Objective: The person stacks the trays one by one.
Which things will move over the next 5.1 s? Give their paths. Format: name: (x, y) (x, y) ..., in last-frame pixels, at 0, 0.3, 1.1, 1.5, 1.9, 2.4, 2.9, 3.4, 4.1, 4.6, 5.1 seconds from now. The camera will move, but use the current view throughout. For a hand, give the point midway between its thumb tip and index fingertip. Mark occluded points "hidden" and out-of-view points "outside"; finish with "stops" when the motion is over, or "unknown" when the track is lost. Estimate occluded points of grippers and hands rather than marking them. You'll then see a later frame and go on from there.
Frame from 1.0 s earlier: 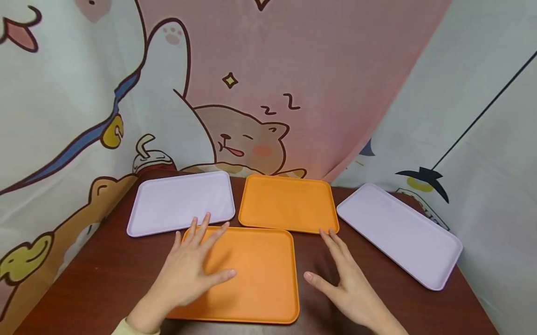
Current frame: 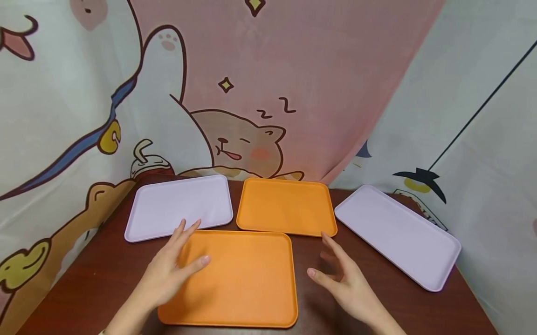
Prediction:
orange plastic tray: (232, 276) (232, 276) (232, 276) (232, 276) (232, 276) (232, 276) (231, 277) (234, 278) (243, 277) (253, 276) (264, 275)
left hand: (210, 238) (203, 236) (189, 235) (184, 237) (182, 240) (182, 242) (185, 247) (185, 255) (190, 254) (199, 251) (209, 249)
right hand: (322, 251) (321, 252) (318, 255) (313, 259) (308, 261) (304, 261) (302, 264) (304, 264) (315, 266) (325, 266) (336, 267)

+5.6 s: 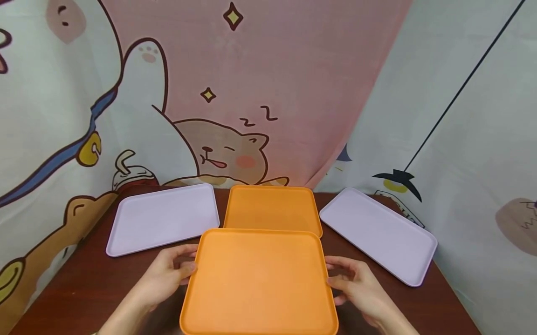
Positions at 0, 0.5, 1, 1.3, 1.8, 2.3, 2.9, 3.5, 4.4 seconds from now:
orange plastic tray: (260, 280) (267, 283) (269, 285) stops
left hand: (205, 257) (213, 259) (215, 263) (218, 265) (220, 268) (221, 269) (222, 268) (223, 268) (220, 264)
right hand: (330, 269) (336, 273) (338, 276) (339, 278) (339, 280) (339, 280) (338, 278) (337, 279) (340, 275)

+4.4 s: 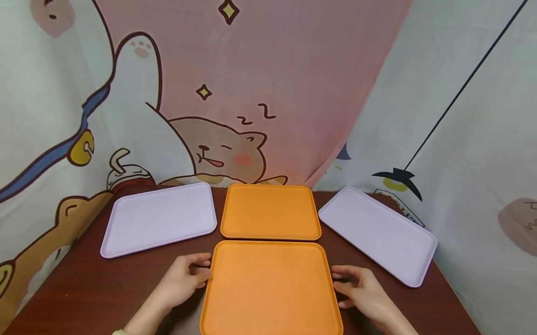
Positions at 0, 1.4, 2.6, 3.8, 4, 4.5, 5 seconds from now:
left hand: (217, 265) (230, 209) (231, 210) (228, 213) (227, 214) (227, 215) (223, 217)
right hand: (339, 277) (326, 218) (326, 220) (327, 224) (328, 225) (331, 224) (335, 228)

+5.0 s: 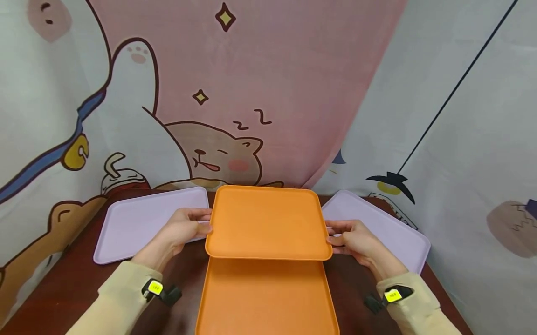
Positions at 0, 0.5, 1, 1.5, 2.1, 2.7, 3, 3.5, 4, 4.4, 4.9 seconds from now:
orange plastic tray: (268, 222) (269, 230) (269, 236) (270, 244) (268, 252) (267, 265) (268, 270) (268, 278) (267, 282) (267, 286) (267, 287)
left hand: (219, 221) (217, 227) (216, 234) (216, 244) (213, 252) (211, 265) (211, 271) (210, 278) (210, 283) (210, 287) (211, 288)
right hand: (330, 231) (333, 239) (334, 246) (336, 253) (337, 262) (335, 273) (336, 278) (336, 287) (335, 292) (337, 296) (335, 299)

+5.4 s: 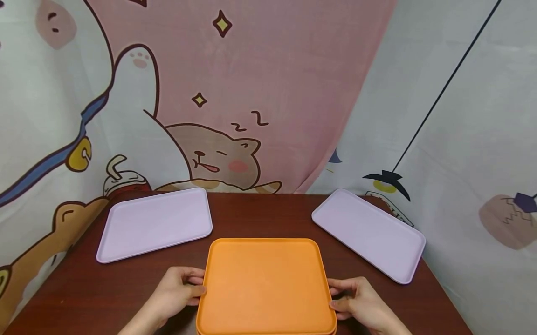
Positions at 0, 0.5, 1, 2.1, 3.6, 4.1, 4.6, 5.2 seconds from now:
orange plastic tray: (266, 284) (262, 285) (266, 279) (256, 297) stops
lavender plastic tray: (156, 224) (156, 224) (156, 224) (156, 224) (156, 224) (155, 223) (156, 224) (165, 218)
left hand: (212, 284) (211, 286) (213, 283) (195, 272) (105, 238) (105, 243) (106, 243) (111, 232)
right hand: (332, 295) (332, 294) (332, 290) (338, 271) (234, 215) (215, 220) (216, 221) (225, 216)

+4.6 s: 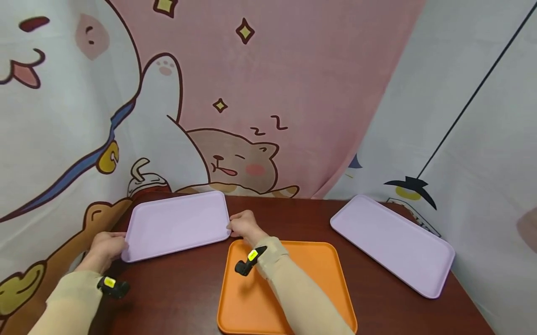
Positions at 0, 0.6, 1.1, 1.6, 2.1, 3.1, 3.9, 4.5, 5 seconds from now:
lavender plastic tray: (177, 225) (186, 220) (201, 218) (227, 218) (248, 225) (270, 237) (282, 249) (286, 260) (288, 266)
left hand: (130, 242) (135, 231) (150, 228) (173, 229) (192, 235) (214, 242) (225, 252) (229, 262) (231, 268)
right hand: (233, 224) (243, 220) (263, 221) (291, 223) (315, 234) (339, 253) (351, 271) (355, 282) (358, 287)

